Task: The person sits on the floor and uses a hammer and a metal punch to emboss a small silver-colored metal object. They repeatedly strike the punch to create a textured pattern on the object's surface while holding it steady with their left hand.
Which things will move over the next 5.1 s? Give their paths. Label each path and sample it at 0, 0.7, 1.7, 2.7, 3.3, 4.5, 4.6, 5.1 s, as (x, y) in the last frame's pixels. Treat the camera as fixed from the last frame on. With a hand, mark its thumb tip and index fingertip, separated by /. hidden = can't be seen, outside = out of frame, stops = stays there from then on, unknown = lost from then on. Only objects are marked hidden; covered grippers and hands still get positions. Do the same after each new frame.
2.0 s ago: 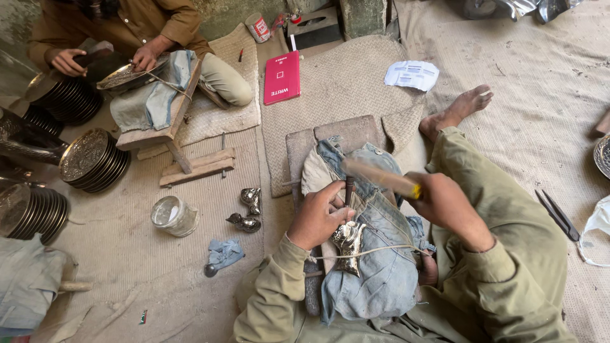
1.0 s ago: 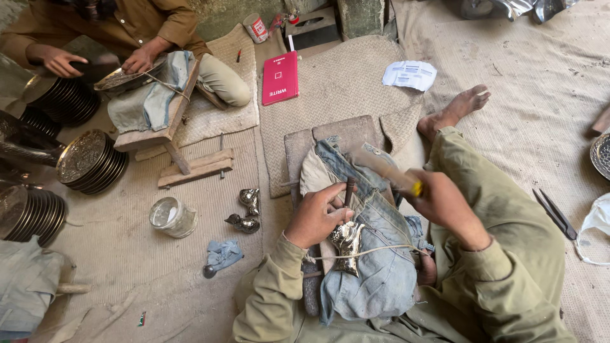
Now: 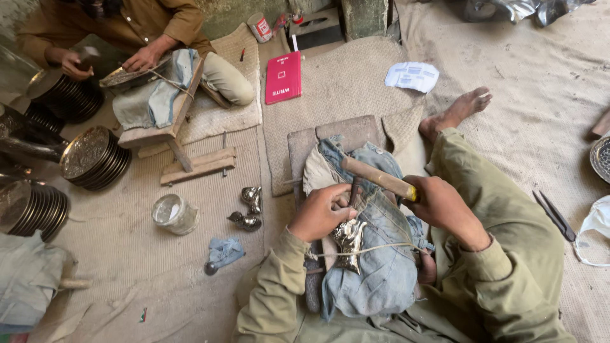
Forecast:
wooden mallet stick with yellow tape: (381, 179) (402, 137) (375, 162) (377, 166) (392, 133) (348, 130) (339, 141) (336, 150)
dark metal punch: (354, 193) (345, 187) (345, 184) (346, 185) (344, 185) (324, 184) stops
left hand: (357, 213)/(355, 186) (352, 210)/(349, 189) (351, 204)/(350, 181) (350, 204)/(355, 183) (351, 206)/(349, 186) (339, 199)/(329, 181) stops
right hand: (404, 202)/(403, 188) (396, 183)/(401, 169) (398, 185)/(397, 167) (402, 181)/(399, 166) (402, 175)/(403, 156) (374, 156)/(376, 139) (370, 154)/(368, 136) (369, 151)/(363, 140)

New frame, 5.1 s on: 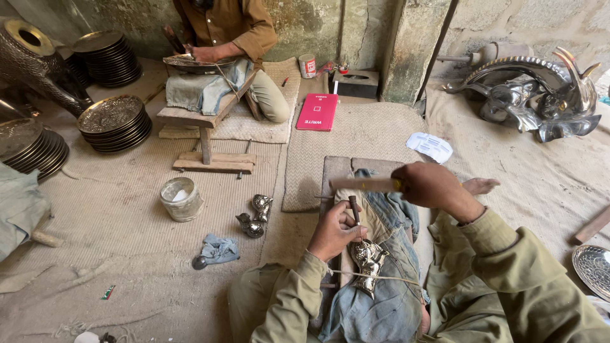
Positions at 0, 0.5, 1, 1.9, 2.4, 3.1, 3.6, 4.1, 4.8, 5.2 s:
wooden mallet stick with yellow tape: (370, 185) (368, 170) (375, 189) (374, 191) (354, 236) (378, 224) (410, 255) (389, 320) (414, 282) (411, 242)
dark metal punch: (356, 211) (355, 210) (356, 209) (356, 216) (317, 204) (349, 282) (358, 284) (354, 283) (342, 236) (353, 219)
left hand: (365, 227)/(360, 212) (364, 226)/(361, 209) (364, 226)/(363, 209) (364, 233)/(364, 214) (331, 216)/(326, 203) (363, 296)/(357, 278) (360, 293)/(357, 273) (357, 299)/(360, 275) (355, 247)/(350, 233) (363, 231)/(357, 213)
right hand: (400, 194)/(396, 184) (404, 191)/(397, 184) (410, 194)/(402, 189) (404, 197)/(400, 194) (371, 270)/(369, 247) (375, 264)/(368, 241) (394, 282)/(399, 265) outside/(372, 337) (417, 327)/(422, 294) (430, 278)/(425, 239)

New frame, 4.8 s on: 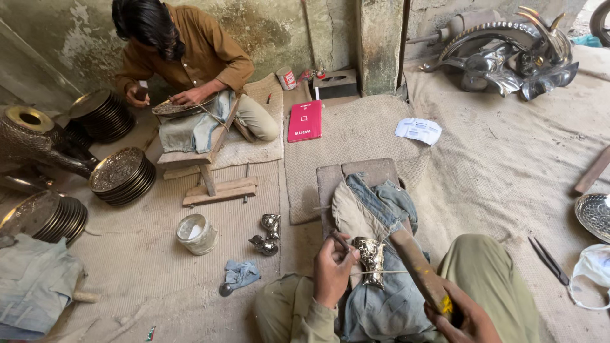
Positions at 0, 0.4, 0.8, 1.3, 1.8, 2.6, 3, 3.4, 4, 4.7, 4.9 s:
wooden mallet stick with yellow tape: (421, 272) (408, 236) (386, 188) (376, 188) (379, 199) (367, 174) (395, 225) (371, 187) (370, 192) (367, 176) (368, 176)
dark metal punch: (343, 243) (350, 225) (352, 221) (352, 220) (352, 225) (349, 224) stops
left hand: (356, 251)/(350, 239) (362, 234)/(354, 218) (363, 231)/(355, 214) (363, 232)/(356, 216) (362, 234)/(355, 218) (362, 235)/(354, 224) (358, 233)/(348, 218) stops
right hand: (431, 315)/(431, 282) (432, 267)/(420, 231) (420, 208)/(400, 175) (420, 199)/(386, 183) (416, 201)/(387, 184) (408, 194)/(384, 177) (434, 223)/(396, 206) (406, 191)/(379, 171) (408, 193)/(379, 176) (408, 193)/(380, 174) (406, 191)/(382, 171)

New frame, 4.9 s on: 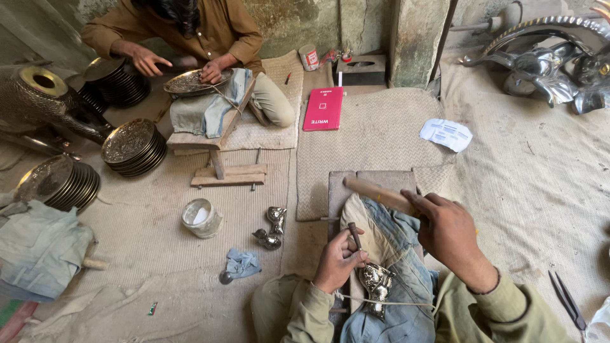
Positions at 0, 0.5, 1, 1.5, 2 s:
wooden mallet stick with yellow tape: (386, 197) (390, 199) (428, 261) (453, 279) (448, 277)
dark metal punch: (356, 237) (355, 236) (383, 251) (398, 259) (397, 262)
left hand: (366, 251)/(362, 231) (368, 253)/(361, 237) (385, 267)/(388, 246) (390, 279)/(401, 253) (388, 279)/(402, 256)
right hand: (427, 221)/(403, 196) (427, 221)/(399, 198) (431, 293)/(437, 275) (454, 306)/(463, 281) (454, 296)/(458, 273)

